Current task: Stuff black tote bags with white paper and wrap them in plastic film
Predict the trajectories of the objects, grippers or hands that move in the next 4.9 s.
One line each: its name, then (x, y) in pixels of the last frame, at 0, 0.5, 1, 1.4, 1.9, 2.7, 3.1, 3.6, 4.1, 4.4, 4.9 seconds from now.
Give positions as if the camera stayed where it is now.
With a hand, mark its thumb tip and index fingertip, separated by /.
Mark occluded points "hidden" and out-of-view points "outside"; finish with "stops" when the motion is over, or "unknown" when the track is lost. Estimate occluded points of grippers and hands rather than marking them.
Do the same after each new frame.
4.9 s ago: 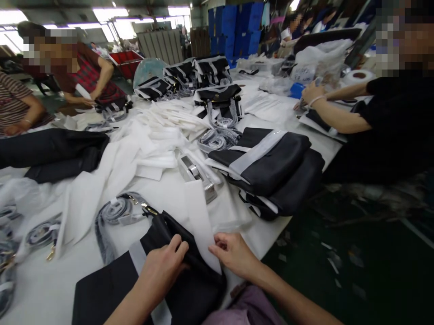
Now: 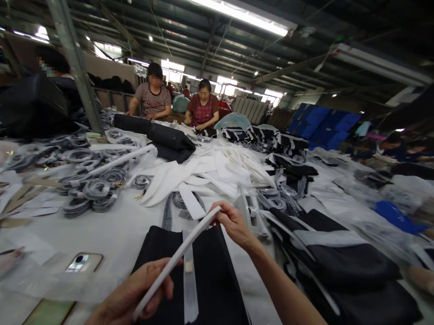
black tote bag: (186, 280) (178, 277) (172, 264) (168, 260) (175, 262) (181, 255) (184, 270) (186, 282) (182, 279) stops
white paper strip: (178, 255) (100, 252) (97, 256) (124, 250) (145, 253) (133, 262) (129, 270) (138, 259) stops
plastic film strip: (51, 289) (51, 289) (51, 289) (51, 289) (51, 289) (51, 289) (51, 289) (51, 289) (51, 289) (263, 284) (272, 267)
left hand: (168, 266)/(181, 264) (99, 272)/(100, 265) (98, 273)/(105, 269) (118, 281)/(118, 284) (129, 294)/(124, 308) (131, 288)/(135, 279) (129, 285)/(133, 284) (152, 289)/(150, 268) (231, 322)/(241, 274) (240, 307)/(242, 276) unknown
right hand: (214, 212)/(210, 213) (198, 238)/(196, 226) (144, 296)/(128, 276) (140, 275)/(139, 285) (136, 284)/(141, 289) (126, 278)/(140, 262) (127, 261)/(127, 255) (183, 310)/(179, 280) (256, 284)/(250, 290) (252, 263)/(248, 277) (289, 260)/(281, 261)

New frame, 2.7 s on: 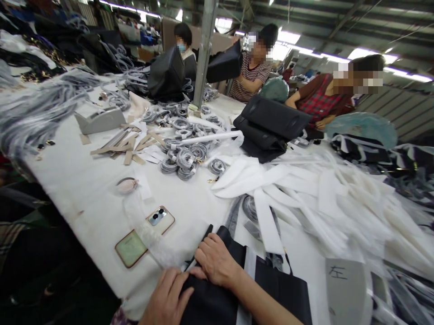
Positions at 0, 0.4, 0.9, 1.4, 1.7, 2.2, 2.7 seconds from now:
black tote bag: (241, 289) (239, 309) (235, 324) (230, 312) stops
plastic film strip: (149, 237) (149, 237) (149, 237) (149, 237) outside outside outside
left hand: (189, 287)/(193, 278) (187, 279)/(189, 277) (210, 318)/(213, 291) outside outside unknown
right hand: (186, 270)/(199, 259) (191, 252)/(192, 243) outside/(232, 321) outside outside outside unknown

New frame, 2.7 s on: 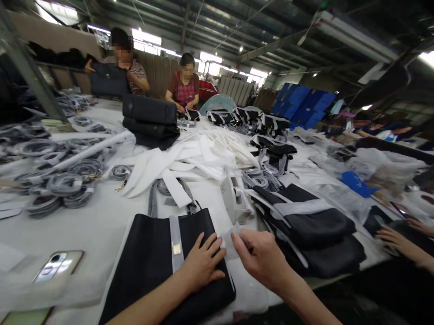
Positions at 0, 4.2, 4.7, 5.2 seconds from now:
plastic film strip: (232, 239) (274, 237) (249, 245) (245, 244)
left hand: (227, 278)/(229, 248) (206, 276)/(215, 256) (200, 284)/(213, 260) (209, 279)/(211, 244)
right hand: (234, 234)/(246, 253) (308, 227)/(309, 246) (239, 258)/(239, 251) (221, 243)/(220, 241)

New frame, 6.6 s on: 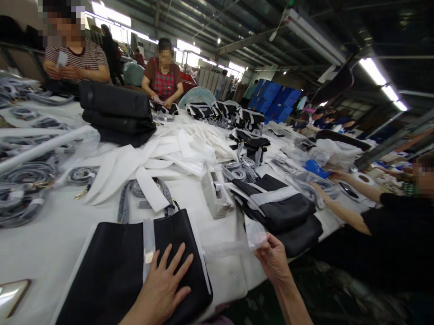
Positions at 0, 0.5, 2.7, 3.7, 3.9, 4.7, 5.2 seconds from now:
plastic film strip: (237, 242) (246, 239) hidden (171, 252) (170, 252) (151, 270) (146, 275)
right hand: (258, 238)/(260, 243) (271, 230)/(274, 244) unknown

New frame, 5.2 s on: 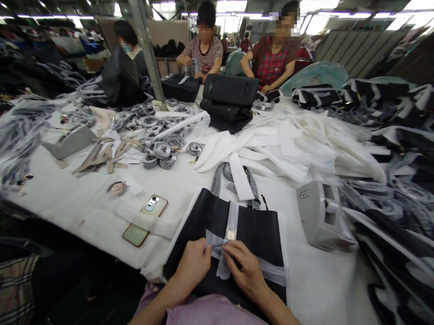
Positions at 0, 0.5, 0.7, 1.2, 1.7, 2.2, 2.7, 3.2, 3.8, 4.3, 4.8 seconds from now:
plastic film strip: (231, 255) (230, 250) (229, 249) (211, 240) (234, 252) (234, 254) (233, 256) (230, 258) (225, 255) stops
left hand: (210, 243)/(210, 254) (164, 231)/(162, 232) (172, 223)/(174, 224) (192, 227)/(197, 213) (227, 253)/(240, 242) (229, 259)/(240, 244) (226, 261)/(248, 252) (239, 273)/(251, 256) (268, 304)/(283, 285) (268, 301)/(286, 287) (266, 298)/(289, 290)
right hand: (227, 255)/(220, 248) (218, 257)/(208, 243) (218, 258)/(209, 243) (220, 261)/(209, 244) (218, 269)/(213, 248) (229, 278)/(219, 271) (287, 279)/(289, 276) (287, 279)/(288, 274) (286, 281)/(292, 278) (288, 279)/(292, 272) (361, 234)/(353, 243)

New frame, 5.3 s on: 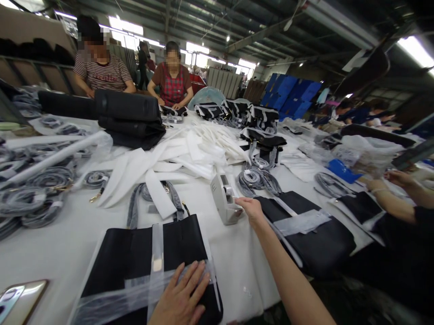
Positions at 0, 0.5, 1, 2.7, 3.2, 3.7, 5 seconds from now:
plastic film strip: (146, 291) (145, 293) (142, 298) (146, 292) (157, 287) (167, 282) (139, 284)
piece of clear tape: (235, 200) (245, 227) (241, 239) (213, 255) hidden hidden hidden
right hand: (234, 198)/(236, 203) (244, 222)/(244, 229) (240, 231)/(242, 240) (213, 267)/(207, 252) unknown

